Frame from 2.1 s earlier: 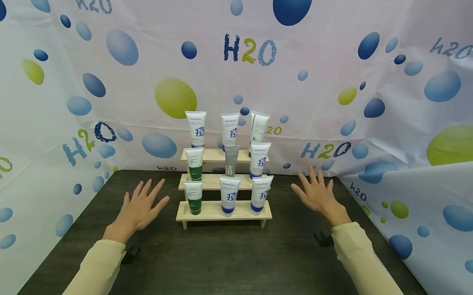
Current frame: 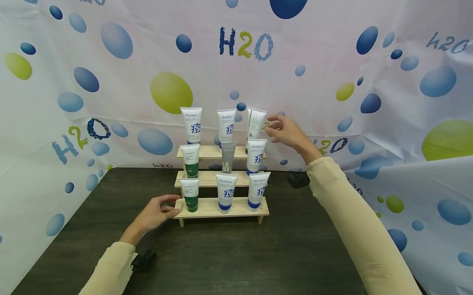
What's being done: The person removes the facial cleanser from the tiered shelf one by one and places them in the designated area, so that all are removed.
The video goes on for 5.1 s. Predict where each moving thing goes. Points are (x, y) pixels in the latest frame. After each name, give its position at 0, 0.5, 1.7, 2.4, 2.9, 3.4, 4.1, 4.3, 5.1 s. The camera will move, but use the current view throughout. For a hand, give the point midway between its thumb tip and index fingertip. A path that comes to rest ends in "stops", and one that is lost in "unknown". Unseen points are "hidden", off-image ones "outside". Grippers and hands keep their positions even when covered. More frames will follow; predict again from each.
white cleanser tube with green cap: (254, 129) (255, 129) (260, 126) (278, 127) (285, 131) (286, 141) (288, 157) (288, 161) (286, 174)
right hand: (266, 124) (257, 124) (263, 120) (280, 117) (287, 121) (288, 132) (288, 148) (289, 152) (289, 166)

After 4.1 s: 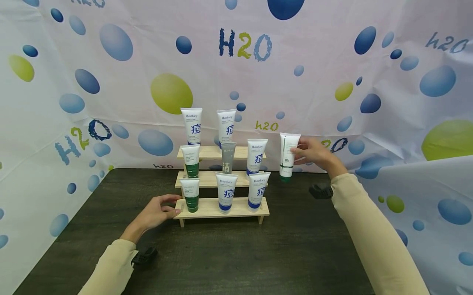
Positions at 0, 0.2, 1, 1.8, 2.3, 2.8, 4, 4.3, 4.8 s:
white cleanser tube with green cap: (287, 157) (288, 161) (285, 174) (283, 184) (281, 189) (281, 190) (278, 196) stops
right hand: (288, 148) (289, 152) (289, 166) (284, 175) (283, 180) (282, 179) (280, 185) stops

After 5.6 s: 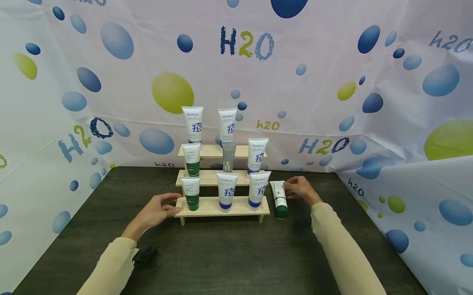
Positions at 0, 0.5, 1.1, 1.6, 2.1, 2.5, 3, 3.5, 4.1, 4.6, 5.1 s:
right hand: (285, 184) (287, 165) (280, 150) (275, 138) (266, 129) (254, 125) (242, 122) (235, 120) (229, 121) (230, 125) (233, 115)

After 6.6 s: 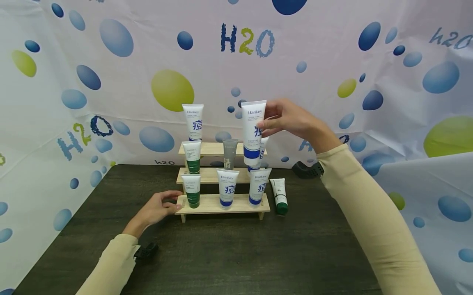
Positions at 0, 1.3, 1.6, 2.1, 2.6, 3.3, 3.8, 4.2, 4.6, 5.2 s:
white and blue cleanser tube: (253, 133) (294, 164) (297, 172) (303, 181) (303, 191) (301, 194) (299, 196) stops
right hand: (255, 121) (296, 153) (299, 162) (304, 172) (305, 183) (304, 184) stops

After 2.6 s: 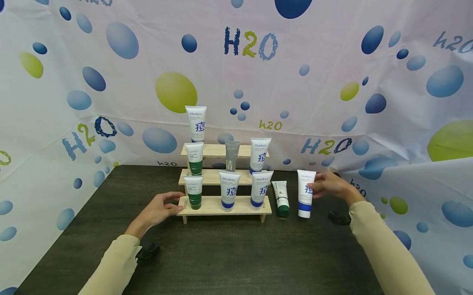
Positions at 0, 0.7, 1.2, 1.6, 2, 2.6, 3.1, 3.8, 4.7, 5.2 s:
right hand: (307, 186) (306, 186) (305, 187) (304, 188) (303, 188) (305, 189) (307, 190) (301, 163) (273, 136) (247, 127)

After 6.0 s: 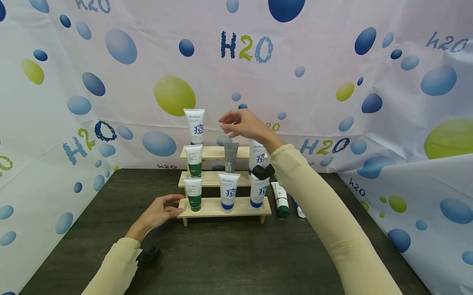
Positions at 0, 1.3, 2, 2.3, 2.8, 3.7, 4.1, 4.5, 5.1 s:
white and blue cleanser tube: (196, 130) (196, 129) (198, 129) (198, 129) (199, 132) (212, 111) (231, 104) (249, 109) (269, 118)
right hand: (220, 125) (199, 124) (198, 124) (200, 125) (200, 123) (215, 101) (236, 92) (253, 96) (274, 103)

